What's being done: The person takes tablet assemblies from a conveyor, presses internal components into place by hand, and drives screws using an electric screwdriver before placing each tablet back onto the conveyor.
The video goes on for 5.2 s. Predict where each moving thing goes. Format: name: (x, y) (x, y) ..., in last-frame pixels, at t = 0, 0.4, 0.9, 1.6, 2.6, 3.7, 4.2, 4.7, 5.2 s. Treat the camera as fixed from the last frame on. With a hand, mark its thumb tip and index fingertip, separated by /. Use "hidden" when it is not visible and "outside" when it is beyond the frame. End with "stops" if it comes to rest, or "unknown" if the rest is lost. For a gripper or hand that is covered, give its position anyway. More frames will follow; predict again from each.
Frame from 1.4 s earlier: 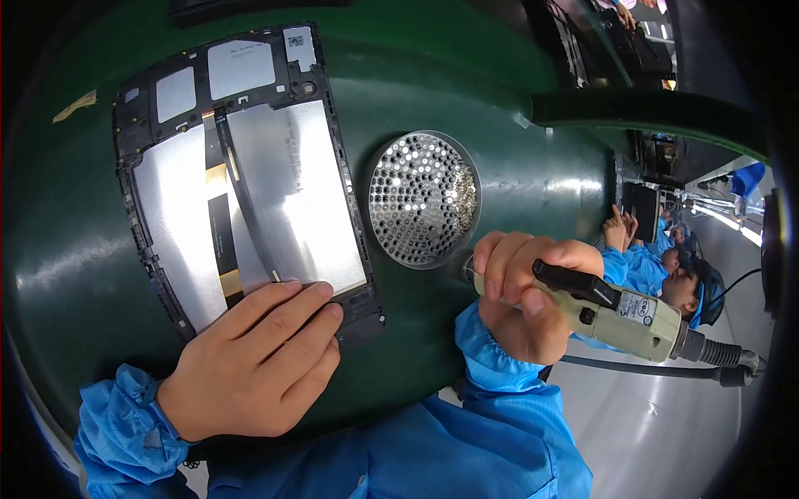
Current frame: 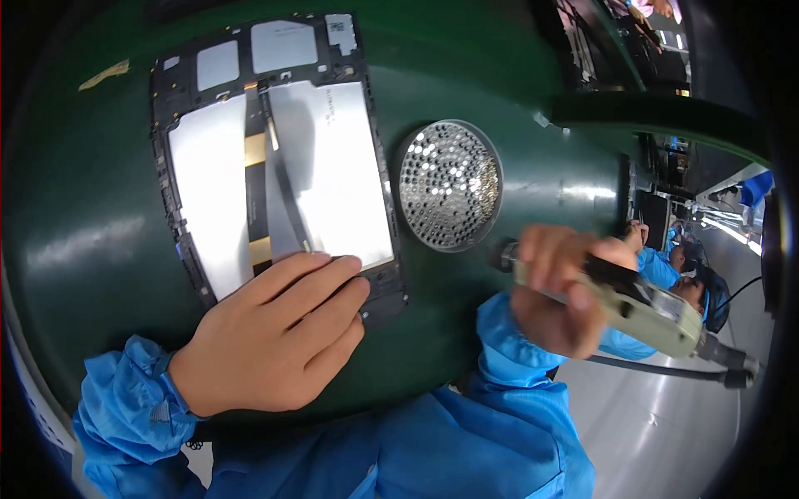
electric screwdriver: (630, 306) (642, 312) (622, 276) (591, 236) (621, 260) (599, 412) (583, 384) (580, 396) (639, 300)
black and silver tablet assembly: (277, 175) (271, 191) (177, 277) hidden hidden hidden hidden hidden hidden
black and silver tablet assembly: hidden outside outside outside (221, 124) (263, 156) (267, 160) (265, 162) (249, 160)
left hand: (331, 337)/(338, 326) (330, 330)/(330, 320) (319, 345)/(321, 325) (112, 54)/outside (211, 281)/(208, 226) (329, 308)/(344, 270) (330, 313)/(348, 273) (332, 313)/(347, 273) (315, 310)/(341, 281)
right hand: (578, 296)/(605, 242) (597, 292)/(625, 238) (578, 255)/(602, 224) (562, 218)/(581, 200) (581, 235)/(603, 213) (480, 377)/(549, 328) (466, 362)/(525, 305) (449, 360)/(508, 315) (580, 287)/(614, 238)

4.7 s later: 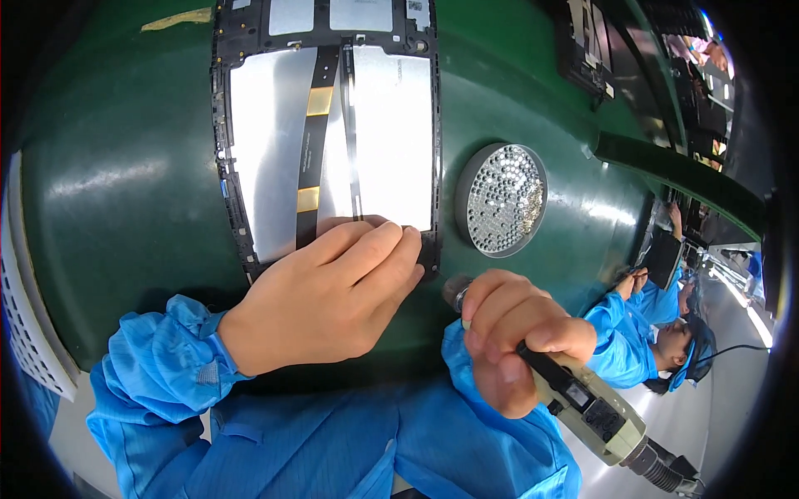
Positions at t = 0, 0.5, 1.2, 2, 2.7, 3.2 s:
electric screwdriver: (581, 403) (633, 341) (620, 335) (613, 387) (535, 439) (522, 444)
left hand: (384, 298)/(404, 265) (366, 292)/(398, 272) (356, 291)/(394, 273) (358, 302)/(376, 277) (362, 302)/(369, 282) (365, 297)/(373, 275)
right hand: (493, 359)/(547, 337) (592, 319)/(628, 288) (562, 312)/(595, 277) (573, 374)/(624, 343) (439, 395)/(500, 379) (431, 384)/(481, 367)

